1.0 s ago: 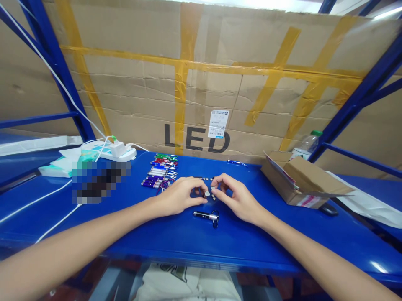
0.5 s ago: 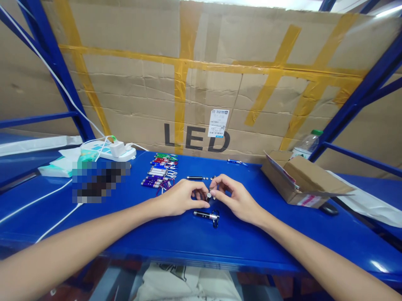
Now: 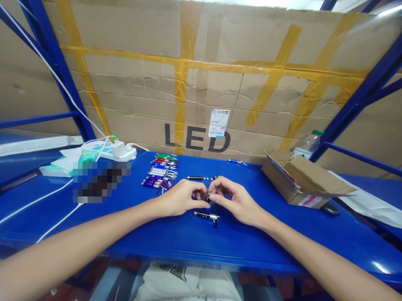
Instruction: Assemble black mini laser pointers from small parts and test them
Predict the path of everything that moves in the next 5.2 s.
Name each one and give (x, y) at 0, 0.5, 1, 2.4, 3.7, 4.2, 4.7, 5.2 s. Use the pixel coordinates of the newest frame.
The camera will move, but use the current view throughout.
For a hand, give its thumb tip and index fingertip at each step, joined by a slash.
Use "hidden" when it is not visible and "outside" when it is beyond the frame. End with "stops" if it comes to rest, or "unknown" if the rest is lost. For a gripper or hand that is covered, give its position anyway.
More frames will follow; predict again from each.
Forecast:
black laser pointer barrel: (207, 196) (207, 196) (207, 197) (207, 197) (206, 195) (206, 195) (206, 195) (198, 183)
left hand: (210, 207)/(206, 202) (210, 207)/(206, 201) (211, 208)/(206, 203) (209, 206)/(206, 205) (206, 198)/(204, 197) (206, 199)/(205, 196) (202, 193)/(206, 195) (200, 189)/(208, 193)
right hand: (209, 195)/(210, 194) (209, 196)/(210, 194) (209, 196)/(210, 194) (209, 195)/(211, 195) (209, 199)/(210, 195) (210, 196)/(211, 193) (216, 189)/(213, 194) (215, 194)/(212, 198)

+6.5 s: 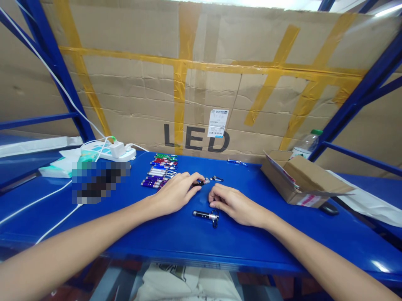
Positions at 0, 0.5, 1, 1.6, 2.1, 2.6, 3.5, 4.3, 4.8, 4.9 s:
right hand: (211, 203)/(213, 205) (211, 198)/(213, 204) (211, 197)/(213, 203) (212, 192)/(215, 198) (214, 187)/(214, 190) (215, 186)/(214, 190) (215, 185)/(215, 188) (215, 185)/(210, 185) (214, 187)/(215, 188) (214, 187)/(215, 187)

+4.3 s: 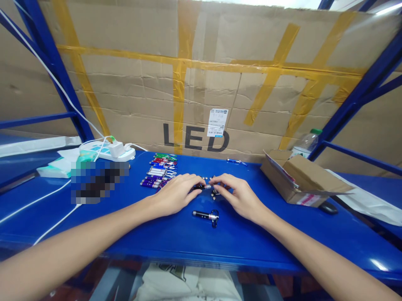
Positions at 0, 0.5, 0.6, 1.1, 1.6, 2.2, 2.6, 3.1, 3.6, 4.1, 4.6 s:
black laser pointer barrel: (202, 186) (201, 187) (201, 187) (201, 187) (206, 191) (206, 194) stops
left hand: (200, 191)/(205, 187) (201, 191)/(204, 187) (201, 191)/(205, 187) (201, 191)/(205, 187) (205, 196)/(208, 192) (207, 198)/(209, 194) (208, 198)/(210, 195) (207, 199)/(210, 195) stops
right hand: (215, 185)/(209, 185) (213, 187)/(214, 188) (213, 186)/(214, 187) (213, 189)/(211, 186) (214, 188)/(211, 188) (212, 192)/(210, 190) (210, 193)/(212, 192) stops

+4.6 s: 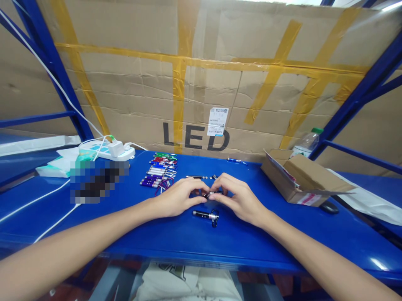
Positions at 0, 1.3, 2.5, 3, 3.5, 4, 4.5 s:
right hand: (211, 195)/(212, 194) (215, 184)/(215, 186) (211, 197)/(214, 200) (210, 202)/(216, 203) (212, 201)/(216, 203) (211, 200)/(217, 203) (212, 197)/(219, 203)

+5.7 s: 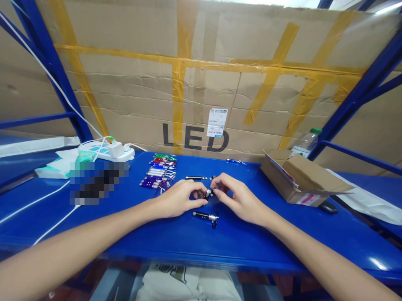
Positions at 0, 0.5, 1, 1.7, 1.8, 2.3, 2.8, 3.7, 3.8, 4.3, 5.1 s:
right hand: (214, 189)/(213, 192) (210, 194)/(211, 192) (209, 195)/(211, 193) (215, 196)/(213, 198) (215, 196)/(214, 199) (213, 198)/(217, 204) (212, 206)/(215, 205) (216, 203)/(214, 206) (216, 201)/(214, 205) (212, 200)/(212, 205) (214, 190)/(215, 193)

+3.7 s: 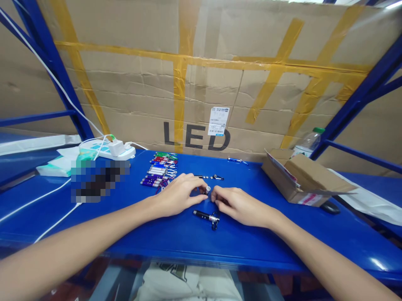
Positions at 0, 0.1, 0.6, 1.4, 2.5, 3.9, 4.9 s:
black laser pointer barrel: (207, 189) (207, 189) (206, 190) (207, 190) (207, 193) (206, 193) (202, 181)
left hand: (205, 197)/(206, 192) (205, 197)/(206, 193) (206, 198)/(206, 193) (206, 199)/(207, 194) (206, 202)/(203, 199) (209, 201)/(208, 198) (203, 188)/(204, 183)
right hand: (217, 202)/(215, 205) (217, 200)/(215, 205) (213, 199)/(213, 205) (216, 189)/(216, 192) (215, 193)/(209, 192) (214, 196)/(210, 197) (209, 228)/(213, 214)

